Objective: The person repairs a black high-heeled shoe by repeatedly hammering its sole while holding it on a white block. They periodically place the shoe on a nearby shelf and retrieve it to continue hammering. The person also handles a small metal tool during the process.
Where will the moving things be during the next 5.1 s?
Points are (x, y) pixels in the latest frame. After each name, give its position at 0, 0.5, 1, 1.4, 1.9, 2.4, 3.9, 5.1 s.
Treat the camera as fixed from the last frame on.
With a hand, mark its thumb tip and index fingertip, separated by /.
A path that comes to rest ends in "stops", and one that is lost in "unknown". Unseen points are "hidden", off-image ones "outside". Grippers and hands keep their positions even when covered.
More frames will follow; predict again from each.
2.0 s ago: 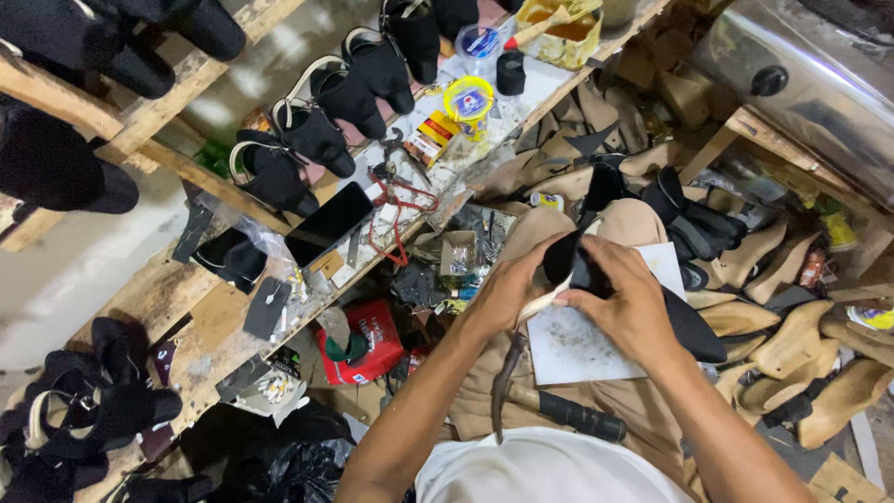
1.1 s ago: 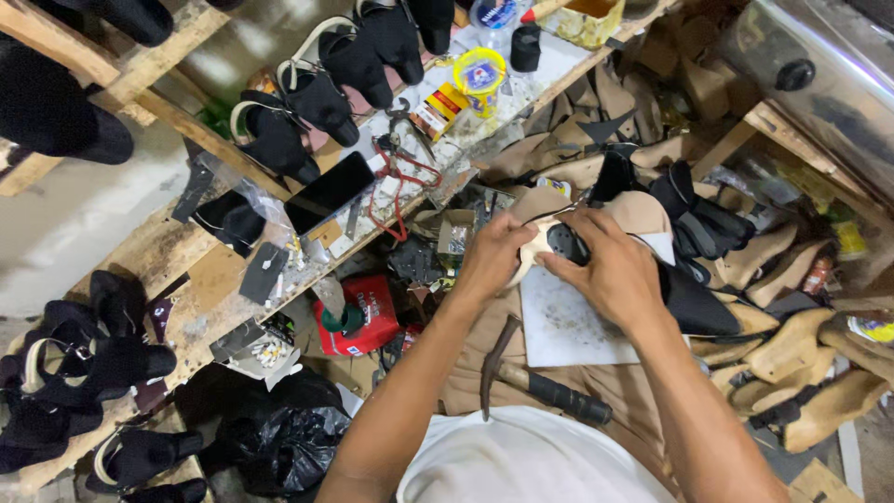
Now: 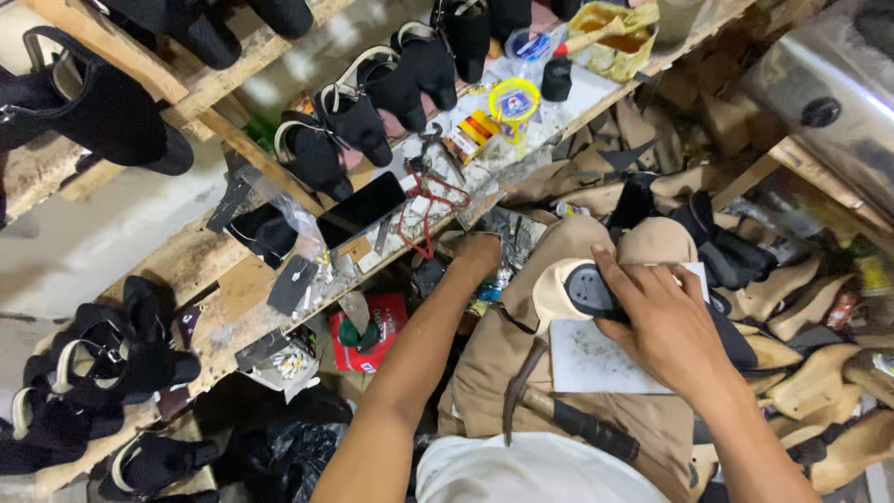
black slingback high-heeled shoe: (645, 309) (636, 320) (636, 320) (636, 320) (630, 323) (660, 332) (668, 339) (640, 320)
cobbler's hammer with black grip: (557, 412) (557, 412) (549, 420) (672, 387) (684, 345) (639, 345) (654, 358) (677, 364)
left hand: (491, 251)/(493, 247) (488, 249)/(492, 248) (491, 259)/(490, 256) (487, 271)/(487, 254) (560, 300)/(559, 285) (585, 305)/(593, 291) (603, 346)/(589, 271) (522, 285)/(513, 248)
right hand: (600, 329)/(600, 252) (589, 381)/(598, 359) (539, 435)/(540, 409) (671, 407)/(658, 375) (680, 375)/(694, 323) (639, 363)/(652, 325) (660, 385)/(665, 374) (677, 391)/(672, 372)

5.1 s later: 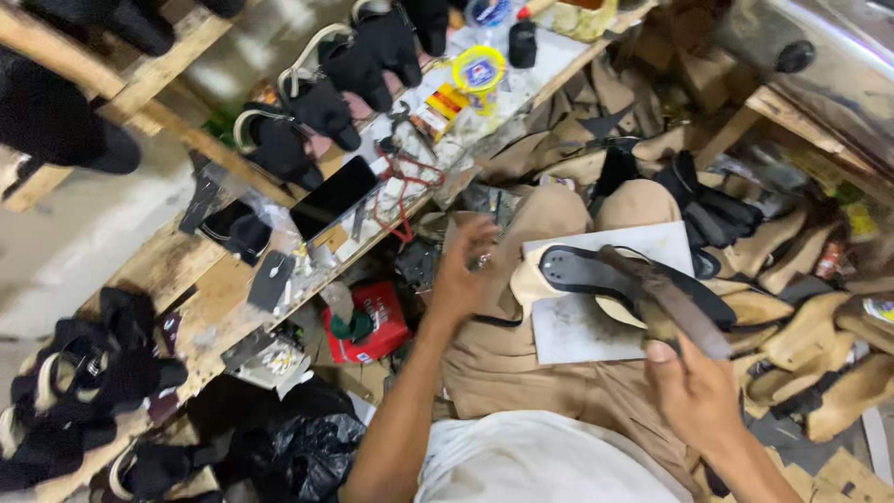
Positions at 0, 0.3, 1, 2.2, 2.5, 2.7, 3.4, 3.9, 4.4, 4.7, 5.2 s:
cobbler's hammer with black grip: (661, 321) (670, 334) (634, 327) (629, 318) (630, 315) (645, 332) (642, 332) (615, 338) (770, 457) (728, 435) (616, 317)
left hand: (500, 256)/(488, 219) (460, 230)/(459, 232) (456, 242)/(468, 229) (441, 260)/(447, 257) (535, 287)/(550, 269) (563, 290)/(578, 269) (572, 288)/(580, 251) (566, 295)/(571, 251) (557, 301)/(553, 233) (560, 304)/(555, 233) (542, 293)/(525, 216)
right hand: (659, 348)/(654, 329) (663, 355)/(650, 365) (629, 353)/(621, 369) (618, 343)/(618, 357) (619, 342)/(616, 361) (638, 358)/(628, 358) (638, 359)/(622, 346) (622, 368)/(612, 355) (675, 367)/(648, 349) (638, 349)/(625, 345) (635, 352)/(619, 368)

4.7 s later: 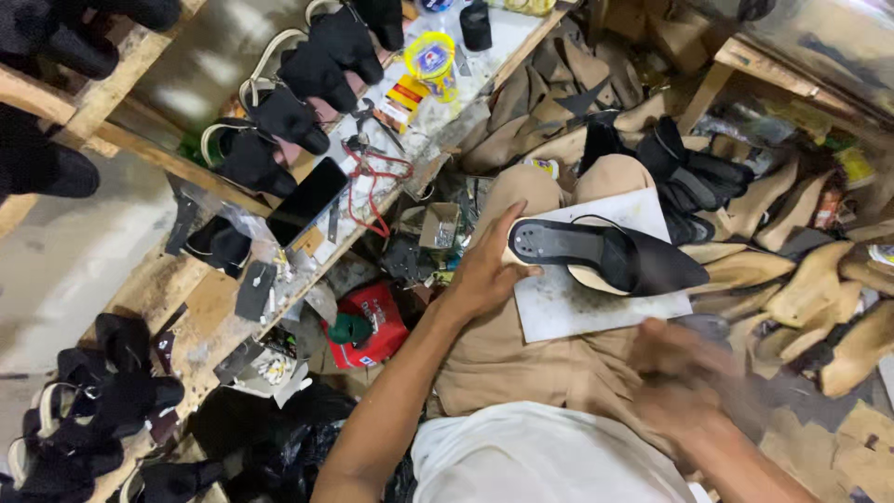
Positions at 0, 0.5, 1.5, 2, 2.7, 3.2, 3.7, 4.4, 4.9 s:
cobbler's hammer with black grip: (712, 384) (594, 281) (614, 279) (620, 266) (604, 276) (663, 265) (596, 276) (577, 252) (805, 384)
left hand: (535, 275)/(519, 203) (515, 265)/(486, 189) (446, 219)/(438, 214) (447, 229)/(446, 215) (527, 229)/(527, 198) (523, 233)/(506, 196) (528, 257)/(491, 192) (528, 279)/(502, 210) (525, 290)/(495, 220)
right hand: (614, 308)/(604, 308) (615, 314)/(604, 333) (616, 306)/(612, 319) (622, 289)/(606, 318) (614, 306)/(611, 285) (668, 290)/(634, 278) (613, 297)/(595, 297) (599, 261)/(603, 293) (737, 355)/(671, 335)

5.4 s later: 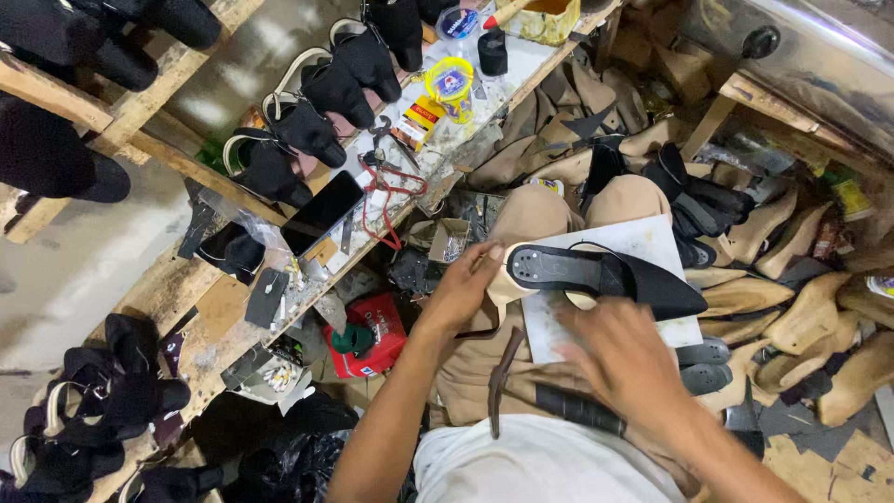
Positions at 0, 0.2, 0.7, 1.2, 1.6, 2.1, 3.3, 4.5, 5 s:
black slingback high-heeled shoe: (603, 277) (595, 272) (600, 269) (606, 271) (575, 257) (573, 261) (569, 258) hidden hidden
left hand: (500, 256)/(499, 245) (499, 239)/(496, 215) (531, 260)/(525, 226) (542, 291)/(539, 232) (542, 296)/(527, 228) (523, 311)/(526, 241) (515, 307)/(521, 241) (492, 157)/(457, 104) unknown
right hand: (566, 353)/(569, 313) (539, 291)/(548, 244) (548, 282)/(553, 235) (552, 311)/(554, 262) (599, 243)/(578, 251) (556, 250)/(542, 265) (547, 239)/(550, 256) outside unknown

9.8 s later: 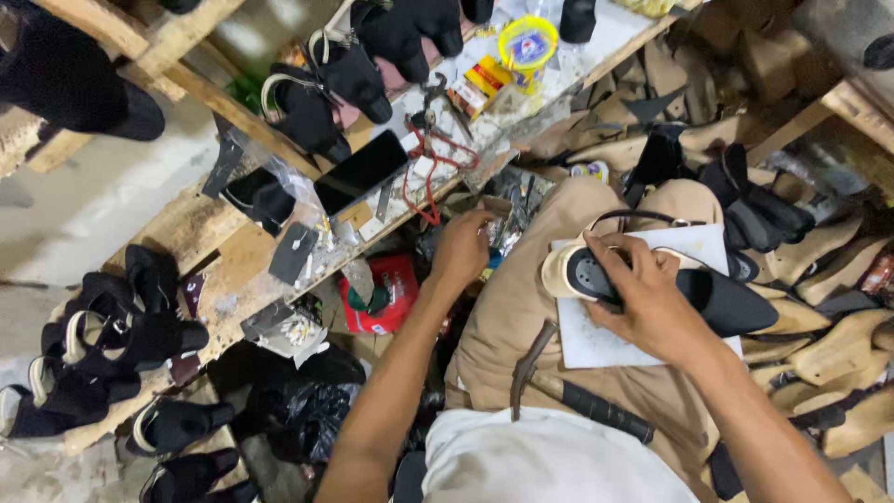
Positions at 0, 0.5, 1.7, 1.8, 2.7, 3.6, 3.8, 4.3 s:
black slingback high-heeled shoe: (661, 288) (668, 297) (668, 297) (668, 297) (668, 297) (675, 301) (676, 301) (693, 307)
cobbler's hammer with black grip: (566, 393) (566, 393) (667, 323) (664, 327) (686, 316) (630, 319) (622, 316) (738, 358)
left hand: (485, 229)/(489, 220) (486, 221)/(487, 222) (501, 231)/(511, 229) (508, 236)/(517, 235) (549, 267)/(549, 248) (575, 284)/(562, 246) (580, 281)/(564, 246) (617, 318)/(613, 245)
right hand: (582, 312)/(584, 241) (572, 371)/(579, 335) (665, 330)/(650, 346) (658, 335)/(650, 335) (672, 328)/(674, 289) (651, 364)/(648, 327) (654, 370)/(655, 320) (727, 384)/(719, 376)

